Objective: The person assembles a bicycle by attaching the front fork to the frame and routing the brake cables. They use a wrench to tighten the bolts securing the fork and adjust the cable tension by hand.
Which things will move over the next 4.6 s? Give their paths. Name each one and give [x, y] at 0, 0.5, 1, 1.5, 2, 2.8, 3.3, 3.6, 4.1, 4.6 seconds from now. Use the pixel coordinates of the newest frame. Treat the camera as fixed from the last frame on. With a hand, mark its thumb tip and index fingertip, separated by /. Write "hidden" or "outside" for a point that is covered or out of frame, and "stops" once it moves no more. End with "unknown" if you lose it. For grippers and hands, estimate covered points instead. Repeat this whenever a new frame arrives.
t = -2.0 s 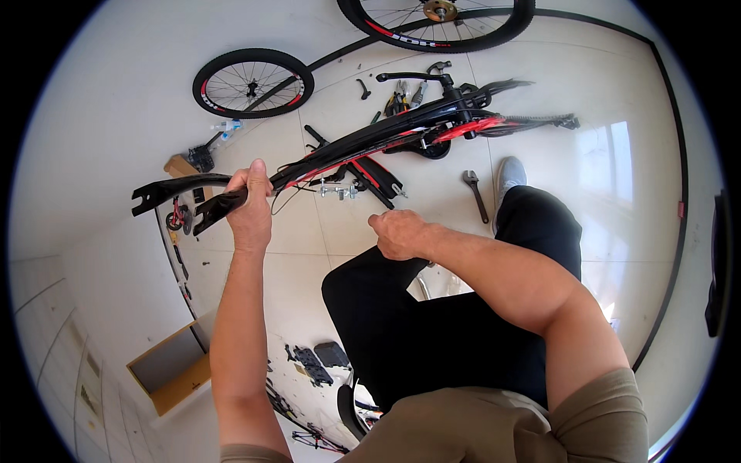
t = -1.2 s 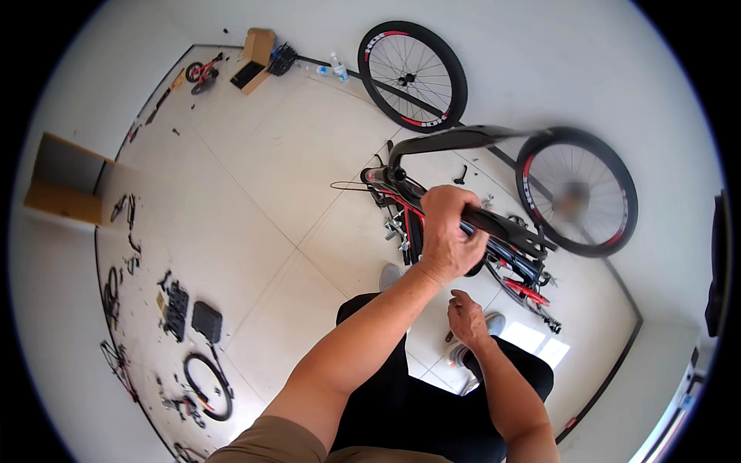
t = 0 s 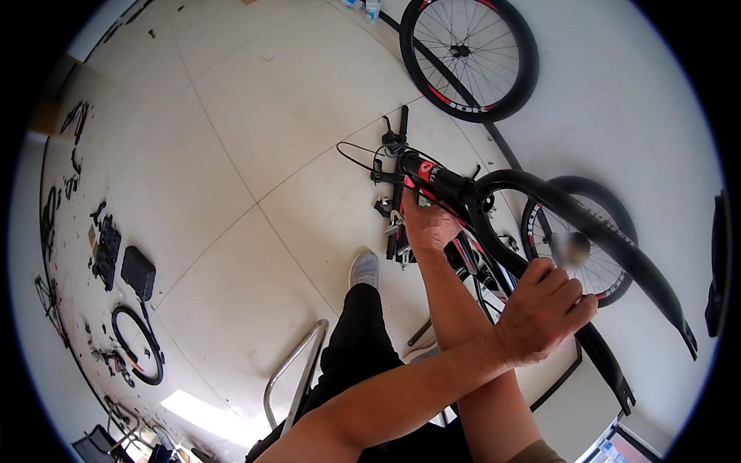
left hand: [578, 309]/[593, 296] [567, 307]/[581, 289] [578, 304]/[582, 302] [582, 304]/[586, 301] [577, 314]/[581, 312] [573, 331]/[582, 312] [578, 312]/[584, 303] [581, 309]/[591, 293] [586, 302]/[592, 291] [580, 286]/[563, 295]

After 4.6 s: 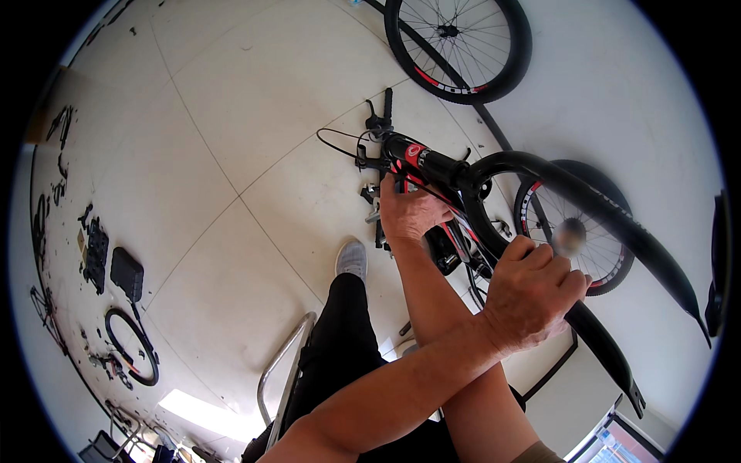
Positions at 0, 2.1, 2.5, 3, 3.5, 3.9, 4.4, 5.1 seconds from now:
black and red bicycle frame with fork: [465, 201] [468, 204] [465, 201] [467, 201] [466, 201] [464, 202] [490, 223] [523, 296]
left hand: [581, 281]/[562, 291] [558, 308]/[565, 293] [572, 302]/[571, 290] [574, 304]/[572, 290] [572, 306]/[571, 292] [563, 314]/[568, 292] [549, 295]/[555, 286] [519, 235]/[500, 233]
right hand: [390, 176]/[429, 169] [394, 180]/[428, 170] [395, 177]/[434, 169] [392, 176]/[440, 172] [393, 175]/[434, 167] [393, 179]/[428, 168] [409, 285]/[434, 256] [451, 383]/[446, 362]

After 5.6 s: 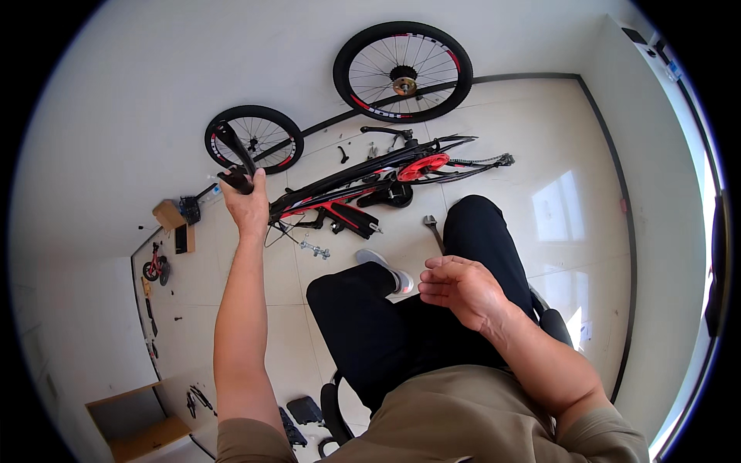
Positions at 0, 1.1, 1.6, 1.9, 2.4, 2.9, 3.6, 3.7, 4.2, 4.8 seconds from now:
black and red bicycle frame with fork: [342, 183] [331, 184] [319, 193] [322, 187] [351, 176] [352, 176] [334, 184] [334, 185] [343, 182] [321, 187]
left hand: [262, 174]/[241, 170] [260, 181]/[235, 147] [263, 182]/[240, 145] [265, 177]/[244, 142] [257, 182]/[237, 147] [254, 185]/[237, 149] [257, 183]/[239, 148] [257, 182]/[239, 146] [257, 182]/[239, 146] [265, 181]/[245, 142]
right hand: [437, 269]/[429, 264] [458, 246]/[447, 244] [496, 209]/[478, 207] [499, 207]/[479, 205] [568, 180]/[554, 171] [569, 180]/[555, 172] [568, 180]/[552, 171] [569, 180]/[553, 171] [567, 182]/[553, 174] [560, 180]/[543, 174]

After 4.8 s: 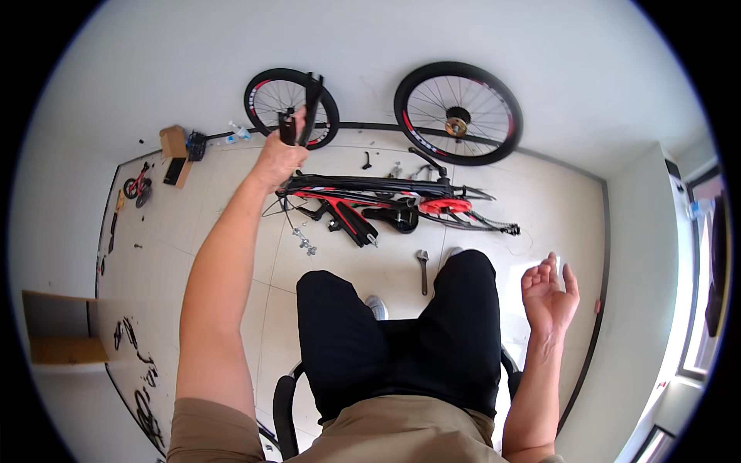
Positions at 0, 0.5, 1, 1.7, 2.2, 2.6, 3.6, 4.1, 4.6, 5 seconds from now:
black and red bicycle frame with fork: [357, 185] [338, 193] [290, 201] [284, 191] [286, 187] [284, 187] [286, 185] stops
left hand: [307, 155]/[304, 109] [320, 159]/[271, 131] [294, 240]/[289, 237] [272, 204]/[296, 204] [284, 187]/[297, 197] [285, 190]/[297, 201] [276, 200]/[296, 202] [285, 210]/[298, 204] [288, 208]/[301, 205] [278, 204]/[296, 203]
right hand: [567, 265]/[556, 255] [313, 165]/[368, 96] [302, 111]/[315, 74] [314, 102]/[310, 82] [316, 104]/[311, 89] [314, 106]/[311, 95] [311, 96]/[312, 87] stops

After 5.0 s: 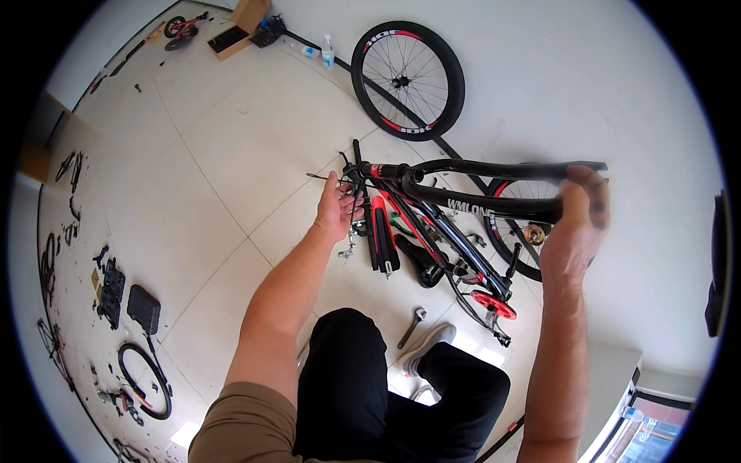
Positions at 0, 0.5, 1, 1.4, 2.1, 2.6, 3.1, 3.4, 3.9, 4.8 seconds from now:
black and red bicycle frame with fork: [428, 214] [434, 213] [429, 211] [432, 212] [449, 217] [452, 215] [451, 215] [446, 216] [452, 217] [463, 236]
left hand: [337, 175]/[354, 188] [354, 165]/[362, 184] [357, 163]/[358, 180] [357, 166]/[348, 175] [327, 175]/[326, 164] [328, 153]/[331, 150] [315, 192]/[316, 188] [336, 165]/[334, 170] [339, 156]/[340, 164] [479, 244]/[478, 184]
right hand: [569, 184]/[569, 171] [569, 192]/[569, 175] [567, 192]/[565, 174] [562, 208]/[562, 189] [564, 208]/[566, 195] [563, 211]/[566, 195] [565, 199]/[567, 181] [563, 196]/[566, 182] [564, 208]/[563, 190] [565, 195]/[566, 169]

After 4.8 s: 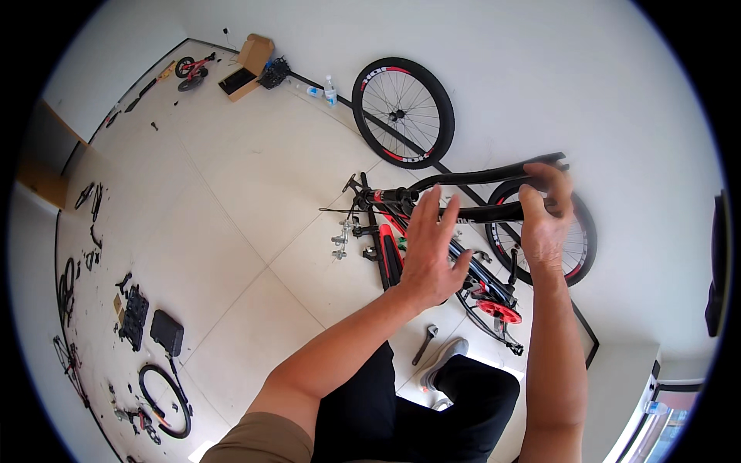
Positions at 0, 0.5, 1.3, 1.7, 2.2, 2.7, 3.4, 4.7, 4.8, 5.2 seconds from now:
black and red bicycle frame with fork: [446, 241] [451, 249] [481, 263] [485, 263] [485, 264] [487, 263] [506, 279] [504, 275] [506, 270] [506, 269]
left hand: [465, 249]/[454, 196] [493, 210]/[503, 196] [455, 197]/[463, 200] [459, 198]/[467, 200] [459, 198]/[467, 201] [460, 201]/[469, 202] [524, 180]/[520, 125] [507, 178]/[522, 132] [511, 180]/[526, 133] [515, 188]/[526, 133]
right hand: [531, 192]/[529, 170] [504, 226]/[525, 200] [450, 298]/[446, 290] [447, 294]/[442, 287] [447, 295]/[443, 288] [446, 295]/[440, 288] [445, 291]/[439, 284] [437, 292]/[431, 286] [441, 295]/[436, 287] [441, 299]/[435, 289]

